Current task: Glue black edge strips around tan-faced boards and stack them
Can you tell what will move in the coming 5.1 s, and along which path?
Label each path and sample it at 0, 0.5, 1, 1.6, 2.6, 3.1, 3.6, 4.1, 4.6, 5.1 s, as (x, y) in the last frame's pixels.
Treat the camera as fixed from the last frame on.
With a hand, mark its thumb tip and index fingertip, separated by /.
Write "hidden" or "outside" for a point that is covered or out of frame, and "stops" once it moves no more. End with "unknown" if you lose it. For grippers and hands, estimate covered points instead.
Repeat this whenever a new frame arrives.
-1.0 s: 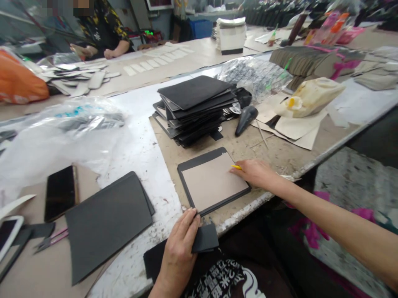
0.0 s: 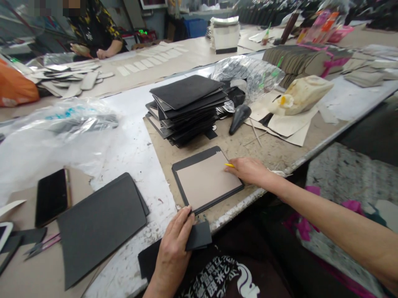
yellow-handled glue brush: (250, 170) (247, 169) (249, 169) (248, 169) (250, 169) (250, 170) (248, 168) (248, 170) (250, 170) (257, 175)
bunch of black edge strips: (175, 248) (176, 246) (176, 247) (175, 247) (175, 248) (177, 248) (178, 244) (185, 215) stops
left hand: (186, 230)/(196, 215) (183, 231)/(195, 215) (184, 231)/(195, 215) (185, 230)/(195, 215) (187, 230)/(197, 215) (188, 230)/(197, 216) (182, 232)/(196, 216) (187, 204)/(198, 192) (194, 201)/(200, 192) (194, 202)/(203, 191)
right hand: (225, 168)/(231, 169) (225, 168)/(231, 170) (224, 168)/(231, 170) (224, 168)/(231, 170) (225, 168)/(230, 169) (224, 169)/(231, 170) (224, 168)/(231, 169) (225, 168)/(230, 170) (226, 169)/(233, 169) (235, 168)/(239, 173)

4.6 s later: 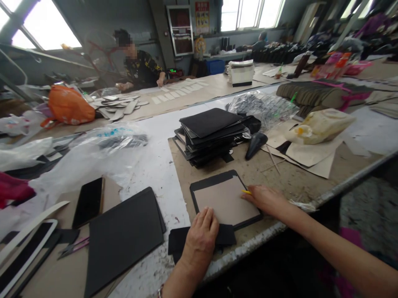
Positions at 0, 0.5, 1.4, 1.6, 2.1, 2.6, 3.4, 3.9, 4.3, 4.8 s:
tan-faced board with black border: (225, 201) (225, 200) (226, 199) (229, 198) (240, 205) (221, 206) (202, 192) (197, 184) (208, 199) (221, 204)
yellow-handled glue brush: (270, 199) (277, 206) (267, 204) (266, 204) (287, 219) (271, 225) (253, 192) (249, 187) (256, 201) (269, 207)
bunch of black edge strips: (201, 239) (201, 239) (199, 239) (199, 240) (176, 246) (175, 254) (162, 229) (165, 240) (179, 257) (189, 255)
left hand: (211, 225)/(217, 216) (211, 226)/(220, 215) (212, 226)/(219, 215) (204, 230)/(217, 215) (179, 220)/(191, 219) (193, 234)/(194, 217) (175, 207)/(178, 200) (172, 203)/(171, 194) (183, 217)/(183, 209) (202, 222)/(201, 228)
right hand: (244, 194)/(251, 196) (254, 196)/(257, 201) (238, 198)/(245, 203) (240, 198)/(241, 201) (258, 209)/(255, 213) (244, 216)/(241, 215) (225, 192)/(220, 192) (218, 182)/(216, 183) (227, 199)/(232, 203) (242, 202)/(247, 209)

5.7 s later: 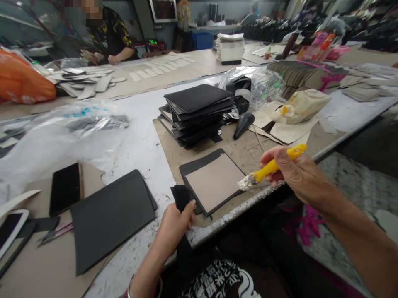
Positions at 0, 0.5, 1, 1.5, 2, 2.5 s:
yellow-handled glue brush: (271, 168) (233, 196) (257, 180) (262, 177) (237, 201) (256, 187)
bunch of black edge strips: (184, 222) (201, 238) (203, 236) stops
left hand: (195, 201)/(195, 216) (189, 226)/(205, 211) (188, 226)/(204, 212) (188, 227)/(204, 212) (189, 228)/(204, 213) (187, 230)/(204, 212)
right hand: (278, 149)/(264, 163) (230, 185)/(233, 189) (250, 171)/(255, 175) (256, 176)/(258, 179) (232, 193)/(234, 197) (249, 178)/(252, 182)

